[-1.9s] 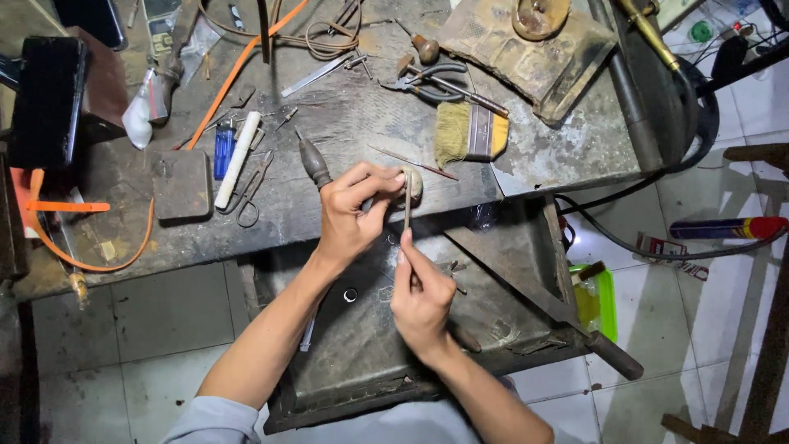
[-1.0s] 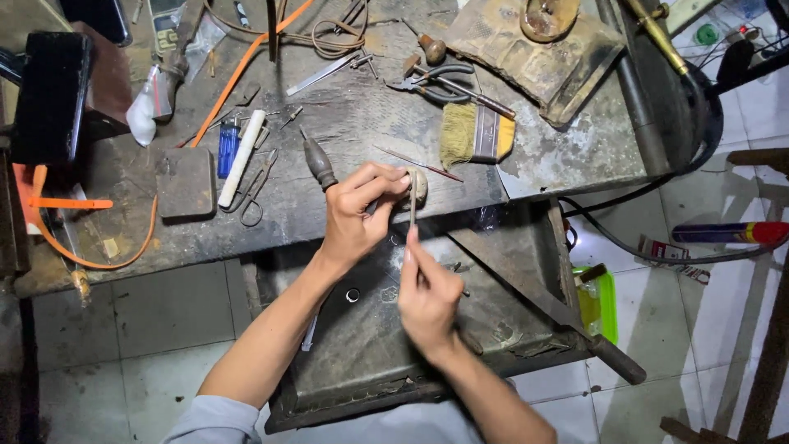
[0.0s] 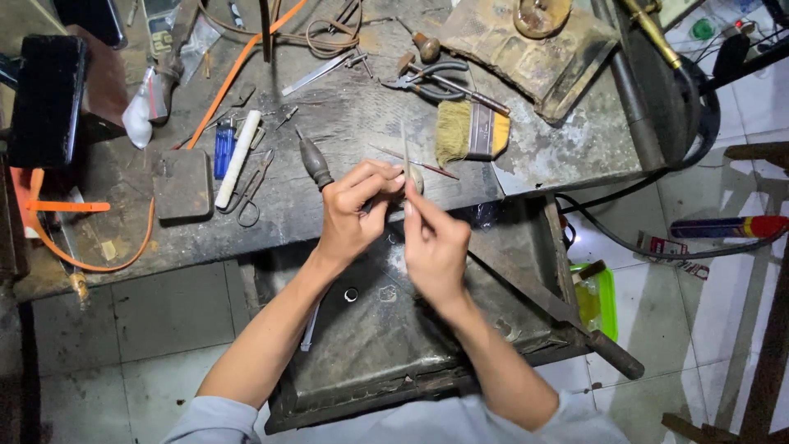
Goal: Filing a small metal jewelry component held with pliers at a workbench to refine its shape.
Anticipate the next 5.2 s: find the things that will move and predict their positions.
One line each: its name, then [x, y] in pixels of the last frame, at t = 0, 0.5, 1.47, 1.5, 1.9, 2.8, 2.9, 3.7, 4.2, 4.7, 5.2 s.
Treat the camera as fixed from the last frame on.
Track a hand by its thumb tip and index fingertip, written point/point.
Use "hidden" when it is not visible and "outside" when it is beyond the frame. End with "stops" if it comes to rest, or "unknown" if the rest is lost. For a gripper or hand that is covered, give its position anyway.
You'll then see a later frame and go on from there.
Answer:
flat steel hand file: [406, 159] [404, 149] [403, 156] [404, 163] [409, 164] [411, 173] [408, 205] [409, 186] [407, 206] [408, 204] [409, 191]
right hand: [410, 206]/[406, 187] [413, 196]/[404, 175] [408, 213]/[406, 190] [408, 216]/[407, 192] [413, 218]/[413, 190] [407, 225]/[410, 196] [406, 247]/[409, 222] [403, 235]/[407, 206] [404, 253]/[408, 228] [403, 250]/[406, 224] [404, 237]/[407, 212]

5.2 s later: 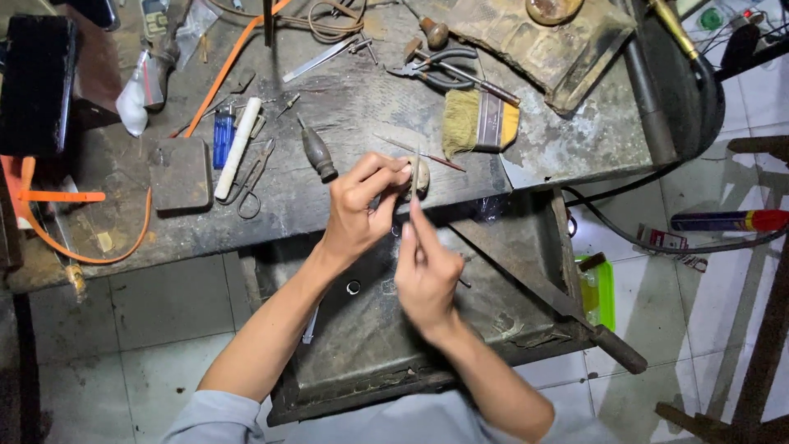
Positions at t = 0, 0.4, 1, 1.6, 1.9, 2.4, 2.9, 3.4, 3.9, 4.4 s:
flat steel hand file: [414, 184] [415, 184] [414, 138] [415, 161] [412, 139] [408, 142] [408, 142] [412, 148] [415, 166] [414, 190]
right hand: [409, 231]/[412, 205] [409, 234]/[411, 207] [416, 195]/[414, 167] [415, 220]/[413, 189] [419, 198]/[417, 172] [420, 189]/[412, 162] [418, 193]/[408, 162] [417, 202]/[414, 171] [419, 220]/[414, 189] [415, 244]/[416, 212]

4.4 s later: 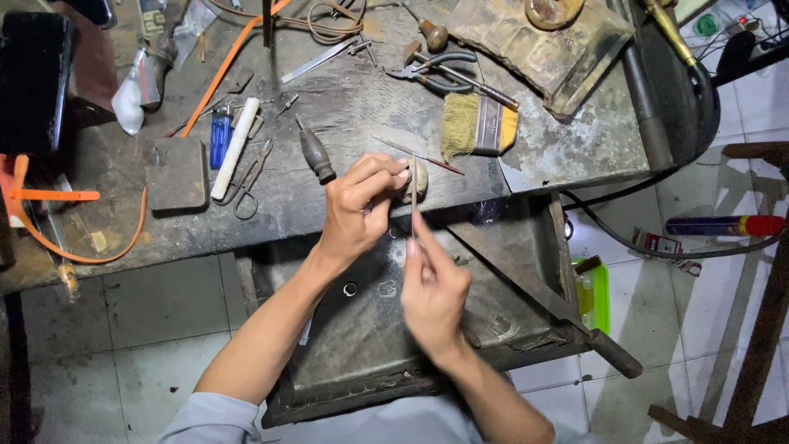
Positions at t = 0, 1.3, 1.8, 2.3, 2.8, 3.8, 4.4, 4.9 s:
flat steel hand file: [413, 192] [413, 156] [411, 146] [410, 139] [410, 140] [413, 179] [414, 200] [416, 148]
right hand: [414, 246]/[415, 215] [415, 208]/[410, 176] [415, 197]/[411, 164] [417, 192]/[410, 162] [415, 198]/[411, 165] [414, 233]/[410, 206] [417, 249]/[412, 217] [416, 203]/[413, 176]

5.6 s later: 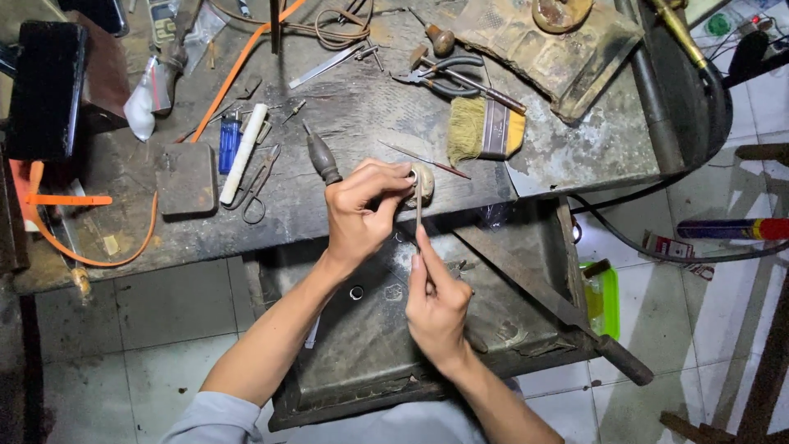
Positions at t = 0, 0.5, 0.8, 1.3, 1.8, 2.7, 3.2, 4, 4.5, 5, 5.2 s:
flat steel hand file: [418, 207] [418, 205] [419, 166] [420, 185] [422, 203] [421, 185] [437, 160] [444, 204] [434, 213] [422, 179] [421, 188]
left hand: [411, 181]/[413, 187] [409, 182]/[413, 187] [409, 181]/[413, 186] [408, 181]/[412, 186] [410, 182]/[412, 187] [408, 182]/[412, 187] [410, 182]/[408, 177] [408, 178]/[400, 159] [422, 193]/[418, 189] [411, 186]/[413, 194] [412, 185]/[412, 198]
right hand: [421, 260]/[419, 230] [419, 257]/[418, 224] [424, 218]/[418, 186] [427, 239]/[417, 206] [427, 258]/[421, 228] [438, 238]/[423, 208] [455, 191]/[446, 153] [456, 250]/[453, 215] [445, 247]/[439, 214] [428, 232]/[422, 205] [424, 239]/[417, 215]

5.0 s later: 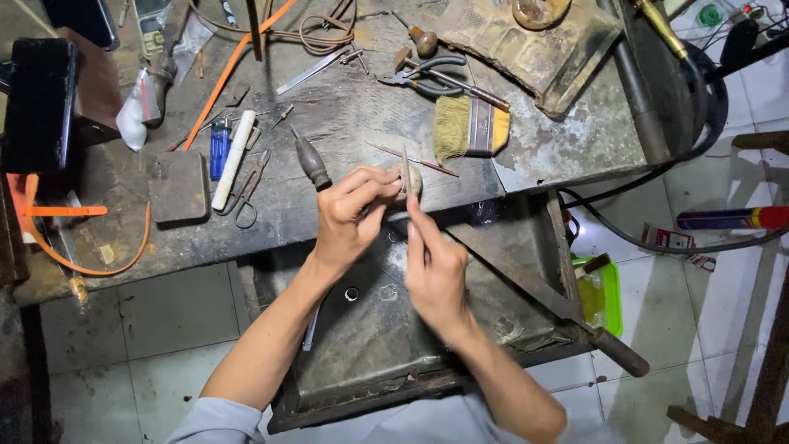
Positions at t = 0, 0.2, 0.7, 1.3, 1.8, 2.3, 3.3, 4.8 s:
flat steel hand file: [407, 179] [406, 187] [413, 206] [406, 188] [408, 209] [406, 208] [407, 179] [403, 169]
right hand: [415, 231]/[408, 204] [411, 238]/[403, 215] [420, 252]/[415, 224] [410, 237]/[403, 209] [412, 264]/[408, 237] [412, 261]/[407, 235] [407, 227]/[400, 206] [408, 218]/[401, 194]

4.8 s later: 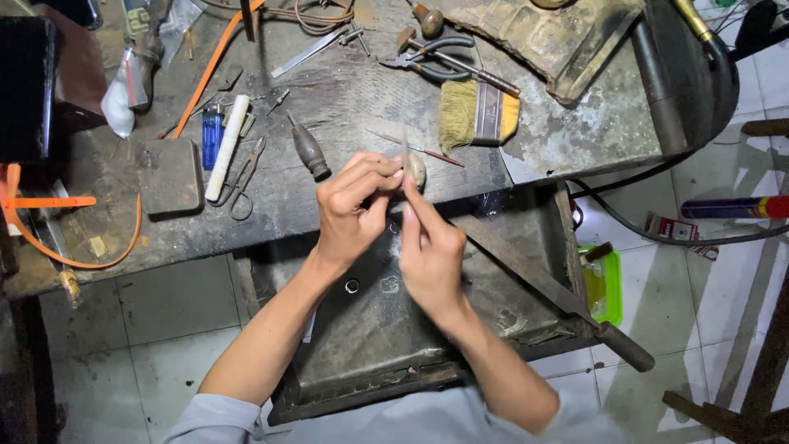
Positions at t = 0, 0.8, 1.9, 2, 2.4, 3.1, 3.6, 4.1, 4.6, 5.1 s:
small silver ring: [402, 170] [402, 171] [418, 171] [411, 175] [390, 177] [395, 179] [415, 189] [388, 199] [385, 165] [401, 179]
flat steel hand file: [406, 160] [443, 175] [420, 108] [413, 111] [424, 134] [405, 130] [405, 130] [405, 130] [405, 130] [459, 178]
thin needle file with reddish handle: [418, 149] [418, 149] [418, 149] [418, 149] [418, 149] [418, 149] [418, 149] [418, 149] [418, 149] [425, 134]
left hand: [400, 171]/[401, 185] [395, 173]/[402, 165] [412, 188]/[389, 141] [412, 186]/[401, 155] [403, 186]/[381, 182] [404, 197]/[372, 149] [364, 173]/[347, 123] [392, 197]/[396, 154] [386, 172]/[387, 141] [400, 185]/[398, 159]
right hand: [410, 211]/[404, 187] [457, 202]/[438, 174] [426, 172]/[426, 165] [417, 174]/[419, 166] [446, 160]/[439, 149] [426, 246]/[435, 174] [342, 304]/[306, 222] [332, 312]/[284, 240] [439, 175]/[455, 155] [482, 205]/[475, 179]

